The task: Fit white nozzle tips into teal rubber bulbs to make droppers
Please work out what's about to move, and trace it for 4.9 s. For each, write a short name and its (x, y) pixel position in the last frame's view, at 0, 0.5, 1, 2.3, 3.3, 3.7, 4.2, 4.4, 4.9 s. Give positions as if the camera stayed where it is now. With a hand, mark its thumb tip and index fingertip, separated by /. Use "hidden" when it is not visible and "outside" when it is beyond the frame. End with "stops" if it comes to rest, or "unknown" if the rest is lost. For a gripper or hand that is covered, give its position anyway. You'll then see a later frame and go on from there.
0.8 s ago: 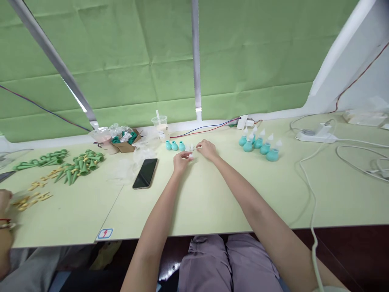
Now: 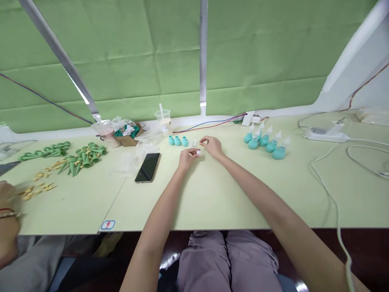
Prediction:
white nozzle tip: (198, 152) (208, 156) (208, 156) (212, 156) (216, 155) stops
left hand: (201, 156)/(200, 151) (207, 158)/(209, 155) (206, 157)/(207, 155) (209, 155)/(208, 155) (210, 153)/(211, 153) (210, 154)/(210, 155) (210, 154)/(210, 153) (210, 153)/(211, 152) (212, 156)/(212, 153)
right hand: (200, 144)/(199, 143) (209, 153)/(209, 154) (210, 153)/(208, 155) (211, 156)/(211, 155) (215, 154)/(212, 150) (213, 156)/(211, 151) (214, 152)/(213, 150) (214, 150)/(208, 153) (214, 151)/(213, 153)

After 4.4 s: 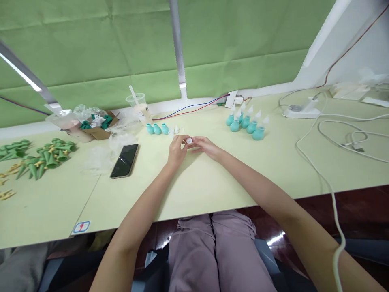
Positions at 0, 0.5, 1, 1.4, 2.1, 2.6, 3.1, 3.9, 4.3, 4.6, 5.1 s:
white nozzle tip: (190, 140) (190, 141) hidden hidden (200, 138) (200, 138) (200, 138) (200, 138) hidden hidden hidden
translucent white nozzle tip: hidden hidden hidden (168, 137) (162, 139) (171, 136) (175, 138) (188, 144) (188, 143) (188, 141) (189, 140)
left hand: (189, 141)/(190, 139) (192, 144)/(192, 141) (175, 137)/(176, 137) (161, 137)/(164, 137) (166, 136)/(165, 134) (173, 136)/(173, 133) (177, 139)/(176, 135) (189, 148)/(190, 143) (190, 146)/(191, 142) (191, 143)/(192, 140) (189, 140)/(189, 138)
right hand: (193, 137)/(187, 140) (193, 138)/(193, 140) (209, 133)/(207, 134) (208, 135)/(209, 126) (167, 132)/(169, 132) (185, 129)/(183, 129) (184, 130)/(183, 130) (191, 142)/(191, 143) (192, 142)/(190, 142) (191, 142)/(189, 142) (190, 141)/(189, 137)

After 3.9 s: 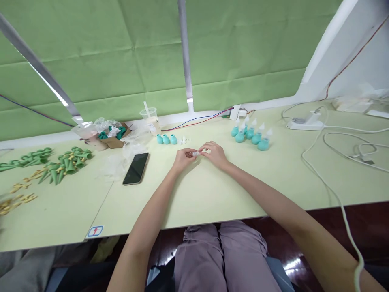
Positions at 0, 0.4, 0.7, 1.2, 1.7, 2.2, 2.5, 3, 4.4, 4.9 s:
white nozzle tip: (208, 151) hidden hidden hidden hidden hidden hidden (216, 146) (205, 151) (206, 152)
right hand: (199, 152)/(199, 152) (200, 151)/(198, 151) (199, 151)/(197, 151) (199, 150)/(197, 147) (201, 150)/(199, 147) (199, 151)/(198, 147) (198, 151)/(197, 149) (215, 148)/(212, 143) (203, 153)/(208, 152) (202, 154)/(205, 152)

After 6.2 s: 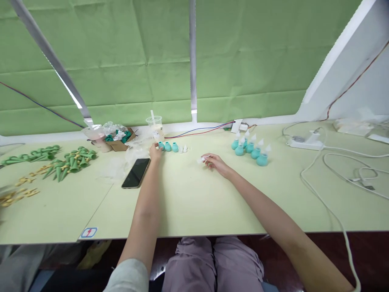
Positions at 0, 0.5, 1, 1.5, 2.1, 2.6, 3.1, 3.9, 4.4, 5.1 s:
white nozzle tip: (203, 160) (205, 158) (204, 158) (204, 161) (203, 165) (204, 163) (205, 161) (203, 151) (217, 148) (219, 148)
translucent white nozzle tip: (199, 161) (202, 159) (207, 157) (207, 161) hidden hidden (208, 161) (205, 146) (220, 144) (221, 143)
teal rubber bulb: (161, 146) (174, 149) (198, 159) (199, 161) (200, 165) (200, 164) (199, 162) (202, 159) (212, 153) (216, 155)
left hand: (161, 148)/(159, 145) (177, 151)/(176, 146) (201, 161)/(200, 157) (200, 163)/(200, 160) (201, 168)/(203, 162) (202, 168)/(207, 154) (203, 164)/(203, 155) (197, 154)/(199, 151) (176, 147)/(176, 146) (170, 147)/(176, 151)
right hand: (204, 158)/(202, 158) (206, 156)/(204, 157) (205, 157)/(203, 155) (203, 162)/(202, 160) (203, 165)/(201, 164) (203, 166)/(203, 165) (203, 161)/(202, 160) (202, 160)/(201, 155) (211, 153)/(210, 150) (212, 153)/(214, 153)

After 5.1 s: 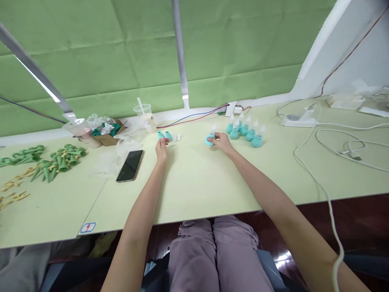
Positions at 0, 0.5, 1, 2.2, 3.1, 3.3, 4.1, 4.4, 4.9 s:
white nozzle tip: (212, 134) (215, 132) hidden (242, 131) stops
translucent white nozzle tip: (214, 128) (216, 126) hidden (243, 127) stops
teal rubber bulb: (210, 141) (213, 140) (230, 133) (239, 140) stops
white nozzle tip: (174, 139) (174, 139) (174, 139) hidden (174, 144) (173, 145) (178, 146) stops
left hand: (162, 137)/(169, 140) (167, 138)/(172, 142) (171, 139)/(175, 143) (175, 142)/(179, 146) (172, 142)/(176, 146) (172, 143)/(176, 146) (180, 145)/(179, 144) stops
right hand: (206, 139)/(208, 140) (212, 138)/(215, 140) (228, 129)/(232, 129) (236, 132)/(242, 125) (185, 141)/(182, 138) (178, 139)/(176, 137) (181, 147)/(183, 146) (185, 145)/(184, 144) (185, 137)/(183, 135)

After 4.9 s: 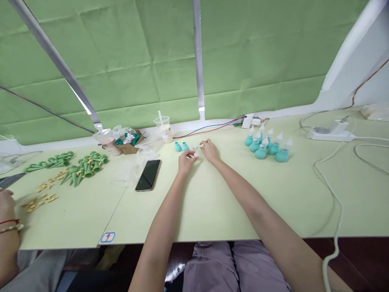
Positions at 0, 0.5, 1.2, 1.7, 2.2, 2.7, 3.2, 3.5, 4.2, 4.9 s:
white nozzle tip: (196, 155) (197, 156) (209, 162) (209, 161) stops
left hand: (198, 157)/(196, 155) (199, 159)/(198, 156) (211, 164)/(209, 162) (211, 162)/(209, 160) (211, 161)/(211, 162) stops
right hand: (202, 148)/(200, 146) (200, 147)/(199, 148) (211, 159)/(211, 161) (211, 160)/(211, 160) (213, 162)/(211, 158) (214, 163)/(213, 160) stops

